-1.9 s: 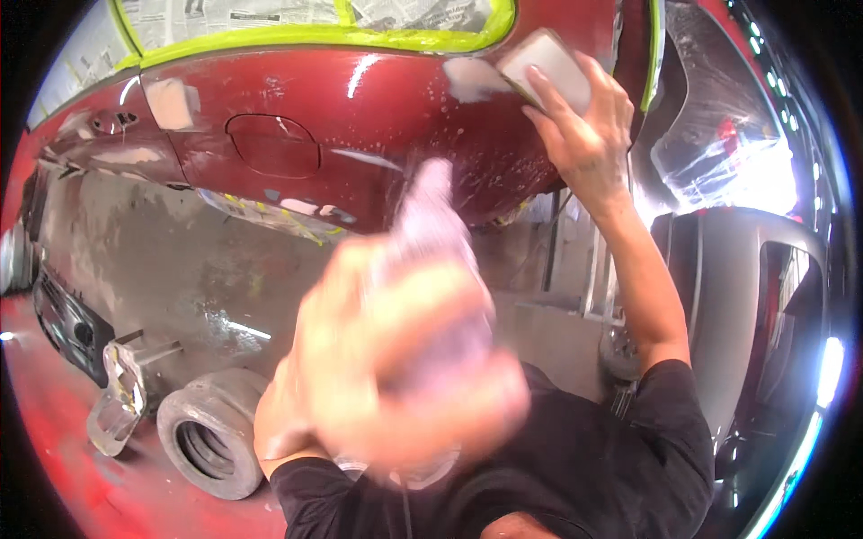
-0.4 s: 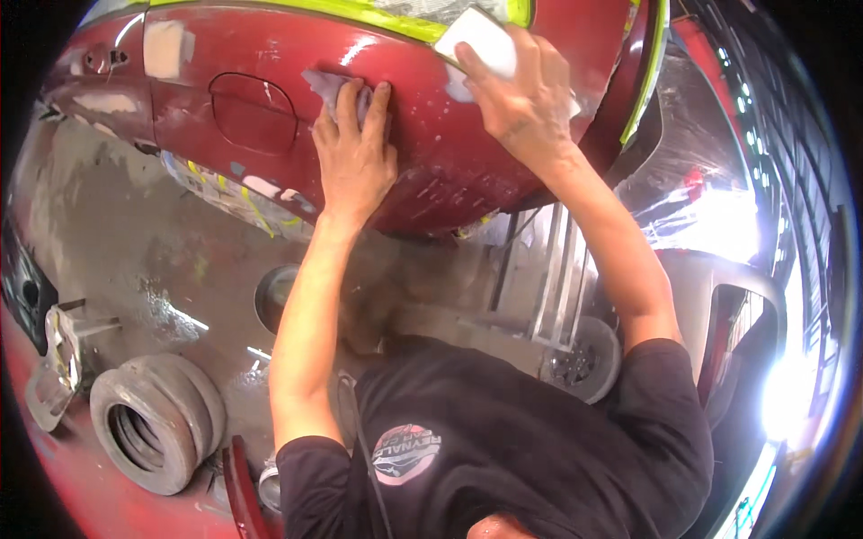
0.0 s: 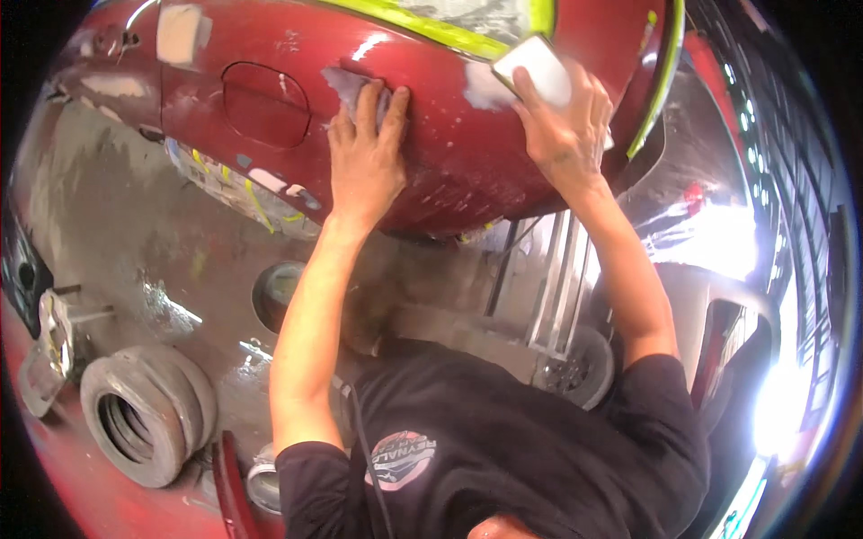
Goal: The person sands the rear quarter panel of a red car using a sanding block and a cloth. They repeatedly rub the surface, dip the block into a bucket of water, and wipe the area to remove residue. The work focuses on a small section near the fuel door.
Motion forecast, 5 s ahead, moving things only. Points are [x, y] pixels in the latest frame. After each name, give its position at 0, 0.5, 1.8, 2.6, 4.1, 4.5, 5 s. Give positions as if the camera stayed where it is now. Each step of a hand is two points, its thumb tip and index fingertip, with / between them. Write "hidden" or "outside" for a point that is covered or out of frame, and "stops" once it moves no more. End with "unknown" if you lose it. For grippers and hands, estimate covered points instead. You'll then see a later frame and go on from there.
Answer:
purple cloth: [353, 92] [349, 92] [355, 96] [351, 99] [487, 99] [493, 103] [384, 105]
white sanding block: [537, 75] [487, 45] [549, 86] [499, 59] [467, 282] [459, 283] [475, 283]
left hand: [385, 144]/[401, 89] [385, 144]/[398, 88] [388, 144]/[401, 91] [388, 145]/[400, 92] [518, 148]/[518, 103] [487, 153]/[515, 112] [390, 108]/[378, 38]
right hand: [511, 100]/[502, 64] [486, 85]/[469, 53] [523, 112]/[515, 80] [497, 96]/[483, 61] [461, 310]/[460, 282] [459, 314]/[451, 286] [474, 308]/[466, 282]

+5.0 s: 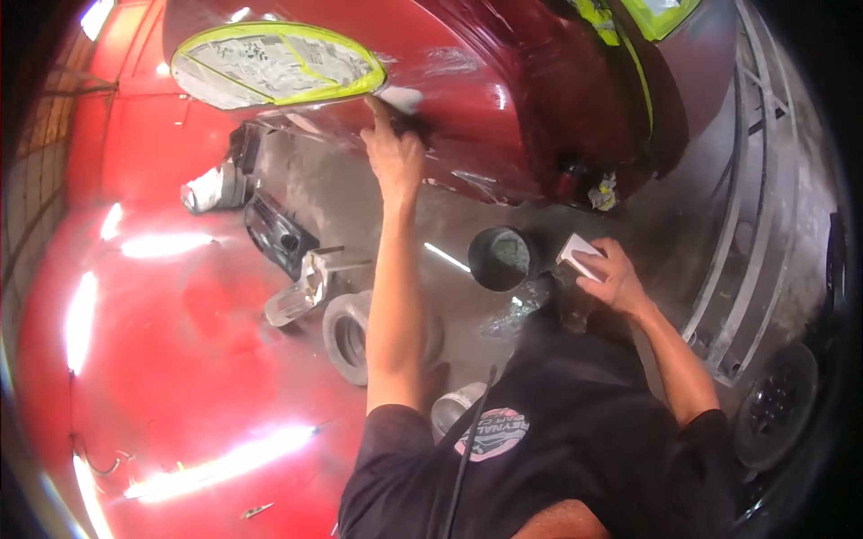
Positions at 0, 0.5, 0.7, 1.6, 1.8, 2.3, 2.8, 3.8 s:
purple cloth: [402, 129] [447, 142] [482, 158] [511, 250] [508, 282] [476, 300] [521, 304] [512, 290]
white sanding block: [583, 257] [580, 257] [580, 255] [552, 230] [508, 246] [478, 281] [515, 225] [515, 234]
left hand: [406, 129]/[368, 95] [455, 151]/[412, 97] [479, 164]/[446, 99] [509, 241]/[508, 221] [506, 255]/[516, 244] [475, 285]/[483, 280] [521, 297]/[522, 298] [515, 287]/[515, 286]
right hand: [583, 285]/[577, 256] [582, 283]/[573, 254] [583, 279]/[574, 250] [552, 250]/[558, 219] [514, 262]/[518, 235] [484, 298]/[488, 268] [523, 240]/[519, 221] [530, 269]/[525, 262]

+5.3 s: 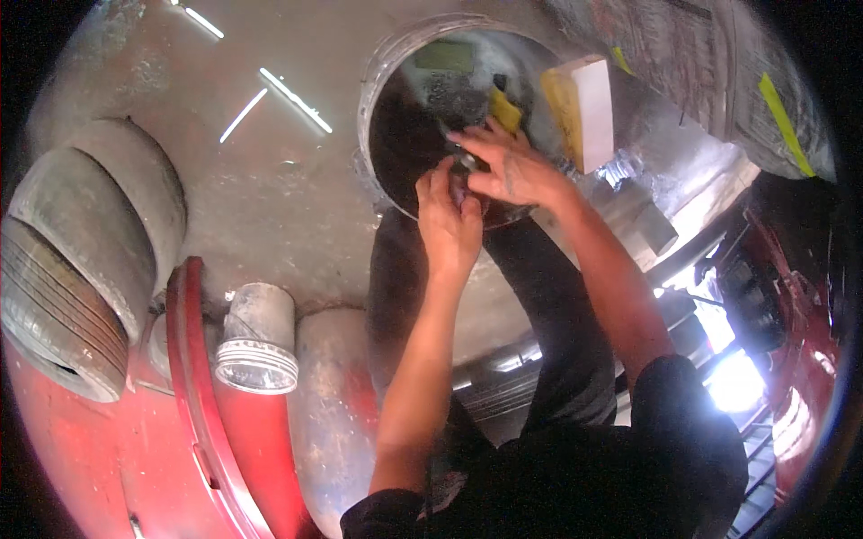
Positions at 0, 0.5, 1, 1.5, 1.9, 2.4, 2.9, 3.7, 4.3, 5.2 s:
purple cloth: [462, 189] [457, 194] [465, 183] [463, 196] [468, 188] [481, 201] [459, 204] [511, 302] outside hidden
green sanding block: [444, 57] [444, 57] [444, 57] [444, 57] [444, 57] [444, 57] [435, 61] [531, 204] hidden hidden
yellow-backed sandpaper sheet: hidden [488, 83] [488, 83] [492, 70] [507, 131] [499, 148] [442, 148] [470, 226] outside hidden
small yellow sandpaper piece: hidden [423, 98] [454, 143] [427, 149] [458, 159] [442, 164] [402, 166] hidden hidden hidden
folded yellow sandpaper piece: [504, 109] [441, 105] [441, 105] hidden hidden hidden hidden hidden hidden hidden
left hand: [465, 200]/[444, 158] [462, 186]/[455, 179] [463, 177]/[440, 146] [454, 175]/[442, 173] [468, 184]/[460, 162] [481, 181]/[474, 188] [454, 184]/[447, 184] [496, 270]/[489, 216] outside unknown
right hand: [474, 163]/[452, 126] [419, 112]/[419, 89] [499, 158]/[482, 134] [487, 91]/[499, 71] [513, 133]/[510, 117] [499, 146]/[489, 125] [446, 83]/[445, 54] [547, 223]/[522, 156] unknown

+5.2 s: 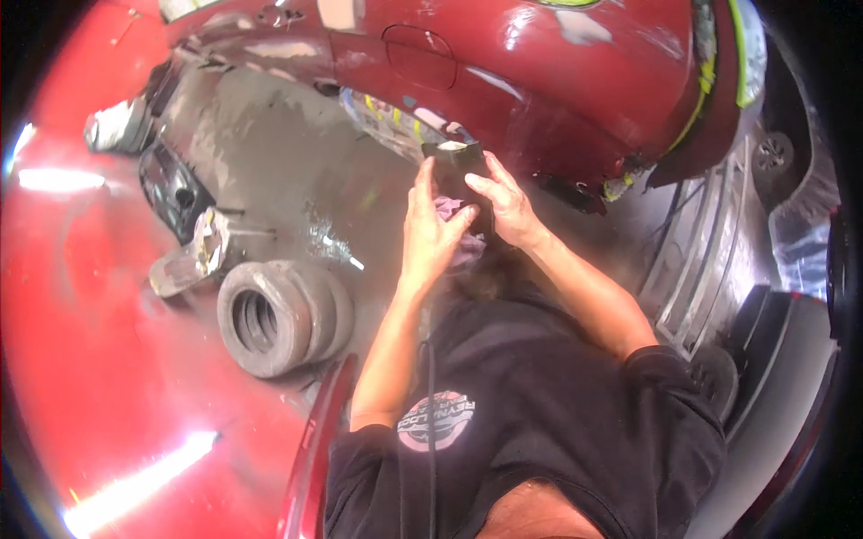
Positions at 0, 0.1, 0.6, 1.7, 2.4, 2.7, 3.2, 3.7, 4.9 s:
purple cloth: [458, 232] [464, 231] [463, 157] [447, 5] stops
green sanding block: [454, 164] [455, 165] [552, 84] [567, 35] [616, 23] [635, 36] [621, 24] [665, 54] [578, 13]
yellow-backed sandpaper sheet: [452, 175] [450, 171] [540, 71] [557, 18] [609, 6] [629, 17] [611, 4] [658, 33] outside
left hand: [474, 212]/[431, 161] [474, 207]/[437, 155] [480, 134]/[471, 107] [484, 28]/outside [481, 37]/[476, 6] stops
right hand: [471, 176]/[462, 152] [462, 181]/[456, 153] [556, 117]/[558, 76] [588, 61]/[562, 28] [629, 49]/[600, 16] [635, 59]/[608, 22] [638, 53]/[610, 19] [655, 70]/[632, 36] [603, 44]/[576, 16]

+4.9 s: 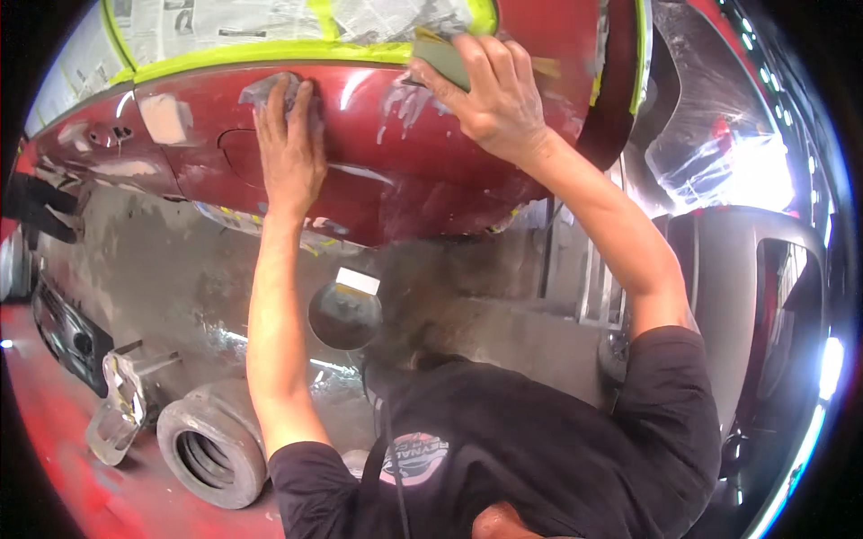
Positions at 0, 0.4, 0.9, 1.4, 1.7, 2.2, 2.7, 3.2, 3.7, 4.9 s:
green sanding block: [442, 65] [457, 66] [562, 109] [537, 119] [519, 121] [545, 147] [534, 129] [506, 56] [540, 95] [538, 140]
yellow-backed sandpaper sheet: [434, 39] [447, 42] [554, 84] [532, 95] [514, 98] [543, 124] [528, 104] [498, 29] [531, 69] [534, 116]
left hand: [318, 122]/[309, 84] [313, 126]/[305, 88] [316, 125]/[309, 86] [316, 122]/[308, 82] [313, 137]/[297, 90] [320, 145]/[305, 88] [326, 148]/[304, 93] [318, 154]/[296, 97] [326, 150]/[302, 94] [323, 150]/[294, 94]
right hand: [477, 99]/[444, 72] [478, 99]/[443, 70] [545, 119]/[520, 93] [521, 140]/[502, 114] [521, 144]/[496, 120] [529, 154]/[511, 132] [524, 144]/[501, 116] [524, 93]/[489, 59] [540, 109]/[512, 78] [520, 154]/[502, 130]

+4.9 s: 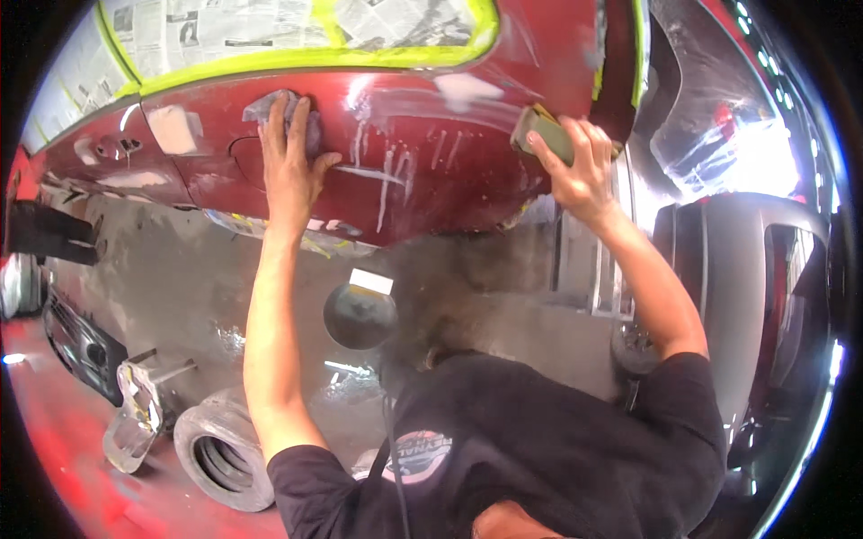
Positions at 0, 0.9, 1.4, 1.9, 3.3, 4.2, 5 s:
purple cloth: [280, 116] [282, 118] [283, 118] [275, 124] [268, 138] [307, 129] [298, 128]
green sanding block: [545, 136] [521, 114] [420, 95] [417, 97] [495, 110] [578, 138] [508, 131]
yellow-backed sandpaper sheet: [539, 113] [514, 90] [411, 74] [407, 77] [486, 88] [573, 115] [506, 110]
left hand: [336, 152]/[305, 100] [337, 159]/[304, 105] [337, 157]/[303, 103] [333, 159]/[300, 106] [337, 157]/[269, 117] [375, 169]/[313, 105] [367, 168]/[318, 104]
right hand: [528, 150]/[509, 127] [516, 136]/[484, 112] [449, 127]/[411, 102] [449, 127]/[407, 104] [481, 126]/[444, 105] [563, 150]/[546, 128] [507, 157]/[486, 132]

